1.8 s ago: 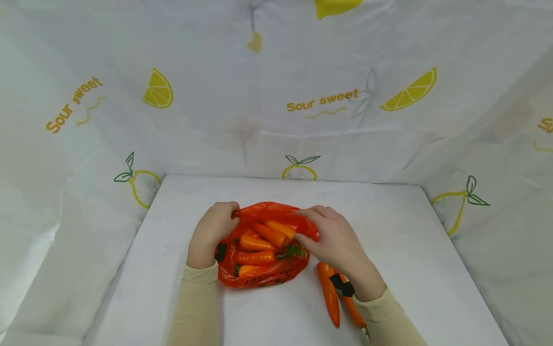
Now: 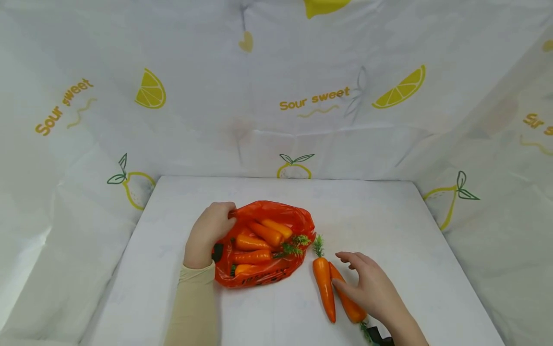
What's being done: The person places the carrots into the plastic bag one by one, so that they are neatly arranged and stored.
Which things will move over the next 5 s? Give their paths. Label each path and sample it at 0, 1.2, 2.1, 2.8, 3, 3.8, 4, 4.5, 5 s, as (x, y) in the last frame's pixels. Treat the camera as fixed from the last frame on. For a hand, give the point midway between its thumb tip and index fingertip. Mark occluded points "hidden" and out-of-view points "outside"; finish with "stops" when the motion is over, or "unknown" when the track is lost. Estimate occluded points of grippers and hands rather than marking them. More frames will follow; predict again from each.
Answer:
orange carrot with green top: (346, 296) (345, 292) (355, 275) (352, 259) (349, 256) (330, 243) (323, 241) (308, 239) (297, 239)
right hand: (340, 271) (338, 283) (349, 271) (346, 254) (344, 251) (324, 238) (318, 238) (303, 237) (294, 237)

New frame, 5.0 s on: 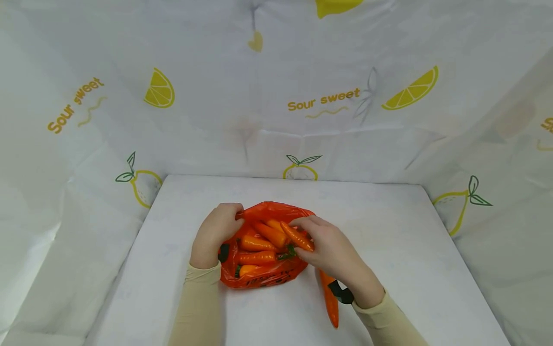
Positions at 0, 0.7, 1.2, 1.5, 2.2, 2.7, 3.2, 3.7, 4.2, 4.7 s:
orange carrot with green top: (303, 242) (290, 243) (282, 244) (278, 243) (268, 241) (261, 239) (258, 238) (258, 238) (258, 237) (266, 240)
right hand: (299, 239) (287, 242) (282, 245) (280, 246) (267, 241) (261, 240) (257, 238) (256, 238) (255, 236) (266, 230)

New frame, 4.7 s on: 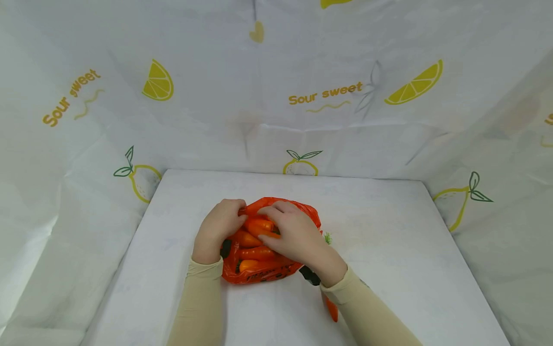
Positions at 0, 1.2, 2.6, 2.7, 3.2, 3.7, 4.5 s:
orange carrot with green top: (330, 304) (330, 304) (330, 304) (335, 288) (337, 287) (341, 285) (358, 262)
right hand: (266, 226) (327, 231) (333, 267) (333, 267) (333, 272) (338, 270) (353, 245)

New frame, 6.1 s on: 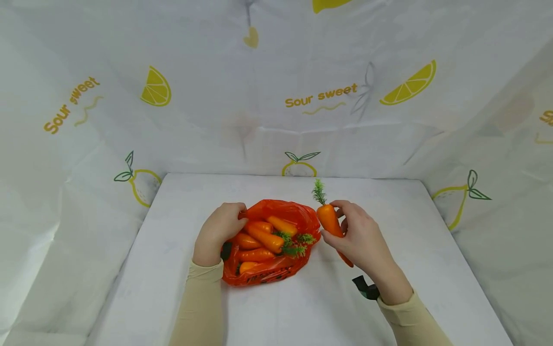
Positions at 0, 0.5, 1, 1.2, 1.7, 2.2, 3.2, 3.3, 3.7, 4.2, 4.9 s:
orange carrot with green top: (334, 232) (326, 228) (314, 226) (307, 222) (296, 221) (288, 220) (270, 229) (268, 229) (265, 234) stops
right hand: (333, 221) (325, 217) (312, 216) (306, 216) (294, 215) (286, 217) (268, 225) (267, 226) (263, 232) (261, 235) (264, 240)

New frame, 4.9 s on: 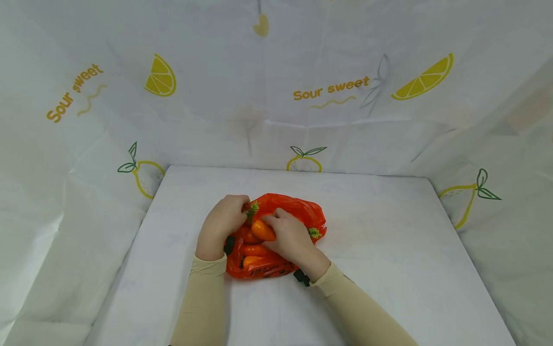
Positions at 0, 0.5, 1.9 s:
right hand: (268, 235) (267, 231) (309, 208)

